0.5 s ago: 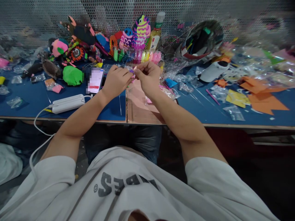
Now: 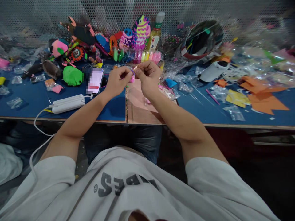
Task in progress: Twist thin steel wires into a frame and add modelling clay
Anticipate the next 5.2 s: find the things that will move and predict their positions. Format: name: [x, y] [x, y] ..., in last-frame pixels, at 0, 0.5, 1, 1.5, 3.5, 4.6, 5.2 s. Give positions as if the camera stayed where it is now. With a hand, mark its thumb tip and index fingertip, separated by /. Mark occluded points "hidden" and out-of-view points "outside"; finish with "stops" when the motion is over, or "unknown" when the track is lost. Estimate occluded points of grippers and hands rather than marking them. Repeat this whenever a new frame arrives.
left hand: [134, 72]/[130, 79] [132, 68]/[129, 80] [133, 78]/[133, 73] [131, 77]/[129, 74] [128, 84]/[132, 81] [132, 74]/[130, 76] [129, 71]/[128, 74]

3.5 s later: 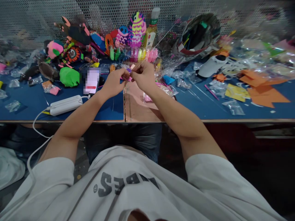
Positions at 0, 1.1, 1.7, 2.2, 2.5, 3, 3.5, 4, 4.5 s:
thin steel wires twisted together: [130, 72] [129, 69] [129, 69] [128, 73] [127, 73] [128, 70] [129, 68] [130, 65] [127, 72]
left hand: [125, 83]/[129, 79] [128, 73]/[126, 74] [125, 70]/[124, 73] [127, 79]/[126, 76] [128, 80]/[124, 77] [127, 75]/[122, 76] unknown

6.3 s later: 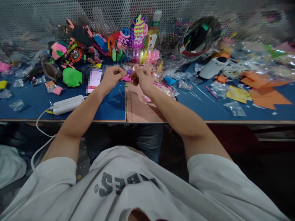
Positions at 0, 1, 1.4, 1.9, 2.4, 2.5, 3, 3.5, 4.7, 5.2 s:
thin steel wires twisted together: [130, 74] [127, 79] [126, 80] [126, 81] [128, 78] [128, 78] [128, 81] [130, 79] [131, 77] [129, 77]
left hand: [127, 72]/[123, 77] [125, 79]/[123, 82] [124, 83]/[123, 84] [126, 82]/[125, 85] [127, 81]/[128, 80] [127, 80]/[128, 80] [130, 82]/[125, 81] [126, 84]/[127, 84] [125, 79]/[127, 78] [123, 77]/[126, 80]
right hand: [136, 63]/[131, 78] [126, 81]/[128, 82] [128, 84]/[126, 85] [127, 82]/[128, 84] [128, 79]/[133, 80] [127, 79]/[132, 80] [127, 82]/[133, 80] [127, 80]/[134, 79] [128, 78]/[135, 78] [127, 77]/[132, 78]

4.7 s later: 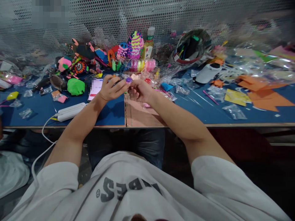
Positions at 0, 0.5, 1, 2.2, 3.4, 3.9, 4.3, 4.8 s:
thin steel wires twisted together: [130, 85] [128, 85] [128, 86] [127, 86] [129, 72] [129, 86] [128, 88] [127, 91]
left hand: [124, 87]/[127, 86] [123, 85]/[126, 88] [125, 85]/[127, 89] [127, 86]/[127, 87] [126, 68]/[126, 70] [128, 90]/[127, 91] [126, 91]/[124, 93] [124, 93]/[123, 95]
right hand: [127, 86]/[133, 86] [127, 85]/[131, 86] [129, 87]/[132, 88] [129, 90]/[130, 89] [131, 76]/[131, 82] [126, 82]/[131, 91] [125, 89]/[130, 92] [125, 95]/[131, 94]

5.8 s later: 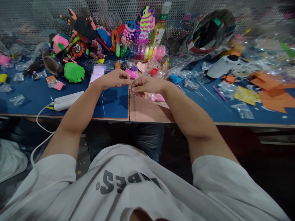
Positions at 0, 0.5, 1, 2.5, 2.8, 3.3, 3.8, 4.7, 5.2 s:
thin steel wires twisted together: [131, 83] [137, 77] [130, 77] [135, 73] [143, 78] [138, 72] [138, 78] [142, 77] [144, 72]
left hand: [130, 86]/[127, 86] [126, 77]/[123, 77] [131, 82]/[126, 81] [130, 77]/[130, 80] [137, 77]/[132, 79] [139, 74]/[134, 76] [140, 79]/[137, 82] [132, 63]/[131, 79] [135, 72]/[132, 80]
right hand: [131, 93]/[132, 95] [163, 70]/[136, 90] [126, 76]/[128, 86] [138, 77]/[139, 80] [140, 76]/[144, 86] [141, 69]/[142, 77] [139, 77]/[141, 83] [141, 74]/[143, 82] [143, 72]/[149, 83]

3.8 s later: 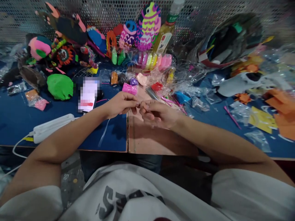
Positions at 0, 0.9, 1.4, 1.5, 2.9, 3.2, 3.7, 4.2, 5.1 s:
thin steel wires twisted together: [140, 106] [145, 104] [148, 98] [149, 98] [144, 96] [140, 101] [137, 109] [138, 116] [144, 117]
left hand: [142, 106]/[139, 109] [132, 87]/[130, 104] [137, 103]/[133, 108] [138, 103]/[133, 107] [128, 96]/[127, 97] [125, 93]/[125, 95] [126, 96]/[126, 98] [136, 103]/[135, 105] [140, 114]/[142, 115]
right hand: [142, 107]/[144, 112] [144, 102]/[146, 108] [147, 98]/[153, 109] [148, 97]/[154, 109] [155, 105]/[154, 94] [148, 136]/[152, 120] [137, 128]/[150, 121] [137, 124]/[149, 119] [141, 122]/[153, 117]

